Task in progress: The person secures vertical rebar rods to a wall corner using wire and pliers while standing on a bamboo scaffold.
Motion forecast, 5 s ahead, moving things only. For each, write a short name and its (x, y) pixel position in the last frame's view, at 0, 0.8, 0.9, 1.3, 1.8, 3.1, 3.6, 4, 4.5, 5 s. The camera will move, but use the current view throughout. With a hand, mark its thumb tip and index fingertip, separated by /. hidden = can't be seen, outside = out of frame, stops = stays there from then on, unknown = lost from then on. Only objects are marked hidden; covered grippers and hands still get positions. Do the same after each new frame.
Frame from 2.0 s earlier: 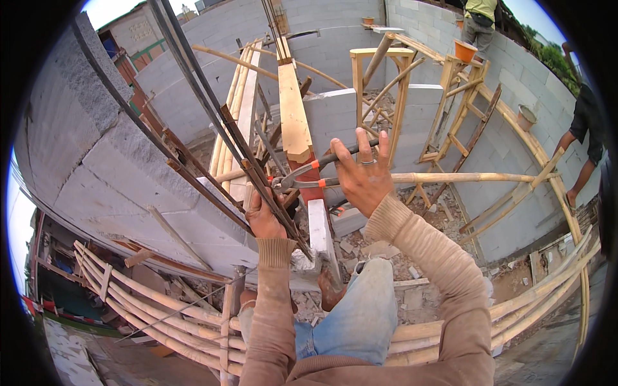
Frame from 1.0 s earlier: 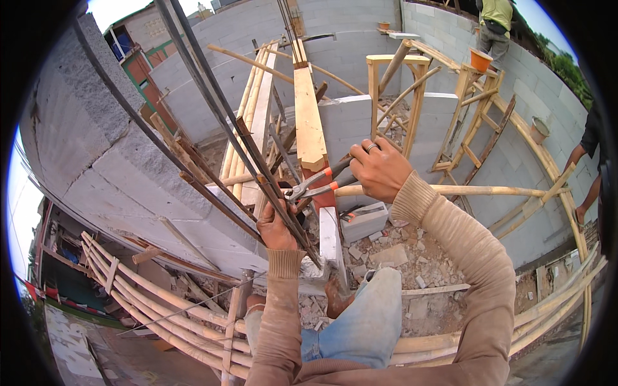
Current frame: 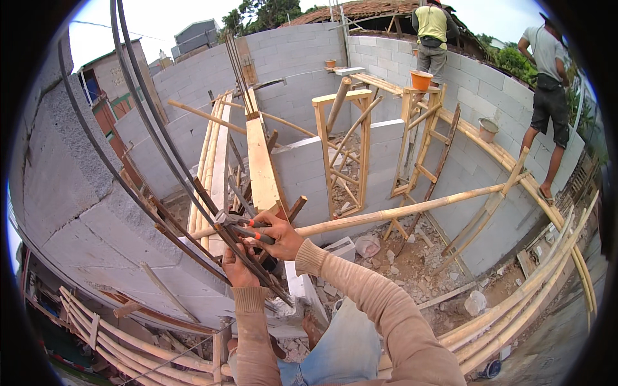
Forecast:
pliers with orange and black handles: (251, 230) (254, 227) (256, 222) (311, 224) (335, 204) (287, 236) (284, 232) (287, 229) stops
right hand: (255, 245)/(245, 232) (243, 242)/(245, 242) (243, 241)/(247, 245) (298, 236)/(295, 228) (347, 223)/(333, 202) (317, 244)/(300, 236) (313, 235)/(304, 232) (316, 230)/(312, 227) stops

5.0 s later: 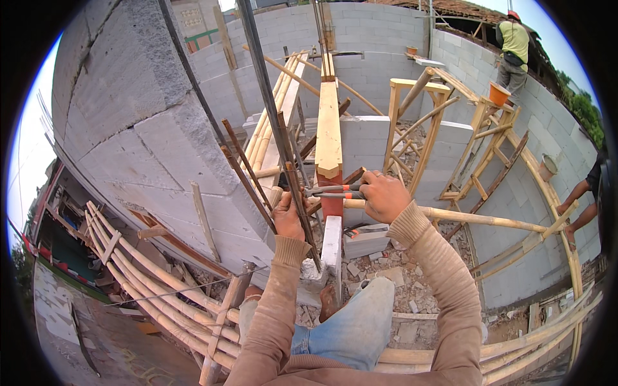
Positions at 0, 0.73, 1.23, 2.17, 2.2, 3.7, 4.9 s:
pliers with orange and black handles: (346, 191) (345, 197) (345, 189) (346, 198) (346, 198) (338, 212) (342, 203)
right hand: (371, 199)/(370, 196) (364, 217)/(369, 191) (365, 201)/(365, 170) (370, 215)/(367, 188) (371, 212)/(366, 186) (347, 225)/(351, 231) (359, 220)/(368, 197)

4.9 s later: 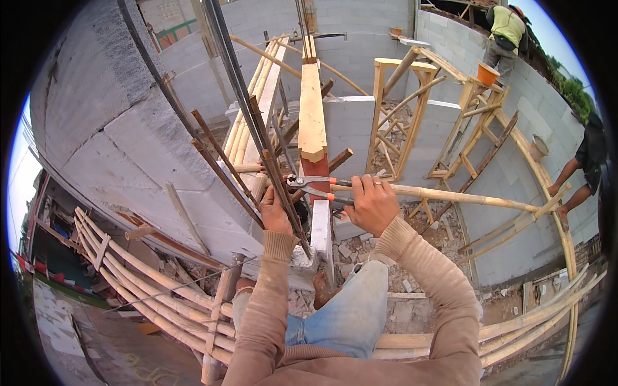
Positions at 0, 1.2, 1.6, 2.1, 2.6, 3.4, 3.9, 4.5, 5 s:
pliers with orange and black handles: (330, 188) (412, 277) (410, 365) (394, 363) (403, 361) stops
short piece of thin tie wire: hidden (347, 255) (340, 287) (320, 301) (295, 298) (288, 295) (314, 226) hidden hidden
left hand: (275, 186)/(283, 180) (341, 247)/(346, 251) (338, 281)/(342, 282) (312, 290)/(315, 288) (292, 291)/(295, 291) (274, 278)/(267, 272) (270, 223)/(254, 209) (262, 186)/(262, 181) (259, 177)/(234, 164)
right hand: (349, 204)/(357, 180) (406, 290)/(400, 293) (395, 369)/(405, 374) (390, 356)/(414, 356) (315, 324)/(332, 309) (300, 304)/(300, 301) (314, 232)/(327, 217) (288, 212)/(293, 198) (288, 207)/(294, 203)

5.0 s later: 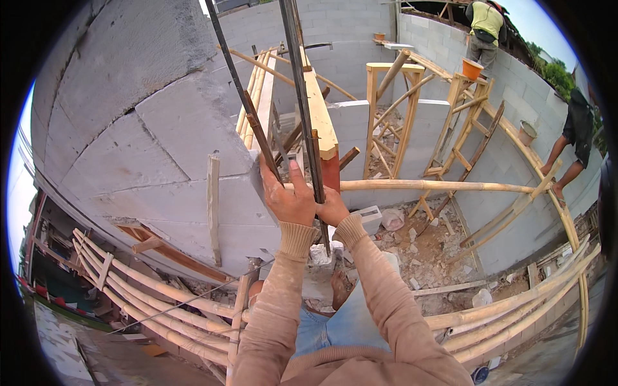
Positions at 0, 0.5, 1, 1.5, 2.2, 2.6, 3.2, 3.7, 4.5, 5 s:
left hand: (293, 164)/(265, 155) (274, 141)/(273, 152) (274, 146)/(264, 153) (295, 226)/(259, 218) (279, 257)/(290, 263) (279, 247)/(293, 250) (275, 244)/(285, 240) (267, 244)/(277, 240) (265, 244)/(274, 241) (268, 247)/(281, 245)
right hand: (308, 202)/(313, 199) (305, 203)/(315, 198) (304, 205)/(313, 197) (315, 205)/(319, 196) (347, 254)/(345, 258) (345, 248)/(344, 251) (343, 242)/(344, 248) (347, 246)/(347, 252) (339, 255)/(335, 261) (347, 250)/(339, 254)

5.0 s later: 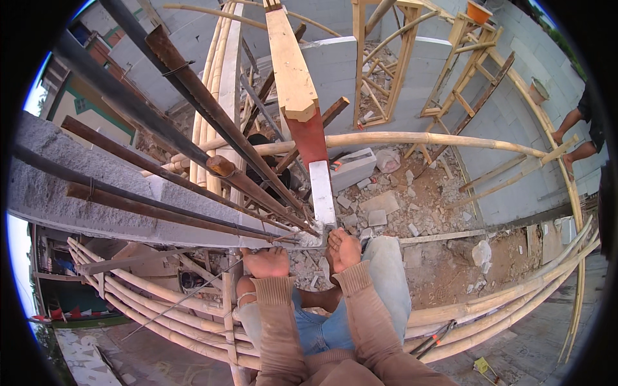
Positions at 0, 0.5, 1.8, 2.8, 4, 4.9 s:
short piece of thin tie wire: hidden (339, 230) (313, 223) (307, 226) (363, 243) (360, 252)
left hand: (243, 242)/(260, 231) (240, 249)/(242, 242) (249, 218)/(238, 195) (258, 246)/(235, 204) (298, 207)/(280, 182) (331, 220)/(311, 204)
right hand: (340, 228)/(331, 231) (352, 220)/(343, 217) (336, 234)/(325, 218) (328, 234)/(320, 222) (368, 245)/(364, 241) (366, 250)/(362, 248)

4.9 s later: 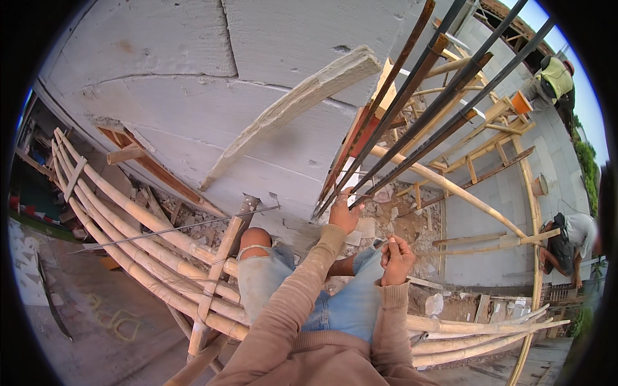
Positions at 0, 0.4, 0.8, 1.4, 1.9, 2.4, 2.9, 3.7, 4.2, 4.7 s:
short piece of thin tie wire: (384, 239) (380, 235) (380, 237) (380, 239) (353, 191) (334, 195) (331, 198) (324, 207) (323, 209) (329, 207)
left hand: (362, 207)/(350, 186) (353, 219)/(334, 194) (347, 218)/(335, 198) (350, 224)/(336, 204) (331, 234)/(322, 206) (323, 229)/(310, 204) (328, 222)/(320, 210) (322, 222)/(321, 211) (320, 223)/(318, 211) (324, 224)/(315, 206)
right hand: (391, 239)/(387, 237) (388, 239)/(384, 236) (385, 240)/(381, 238) (387, 242)/(383, 239) (361, 196)/(357, 193) (340, 204)/(334, 202) (338, 204)/(335, 205) (331, 213)/(331, 208) (336, 211)/(334, 210) (341, 209)/(340, 203)

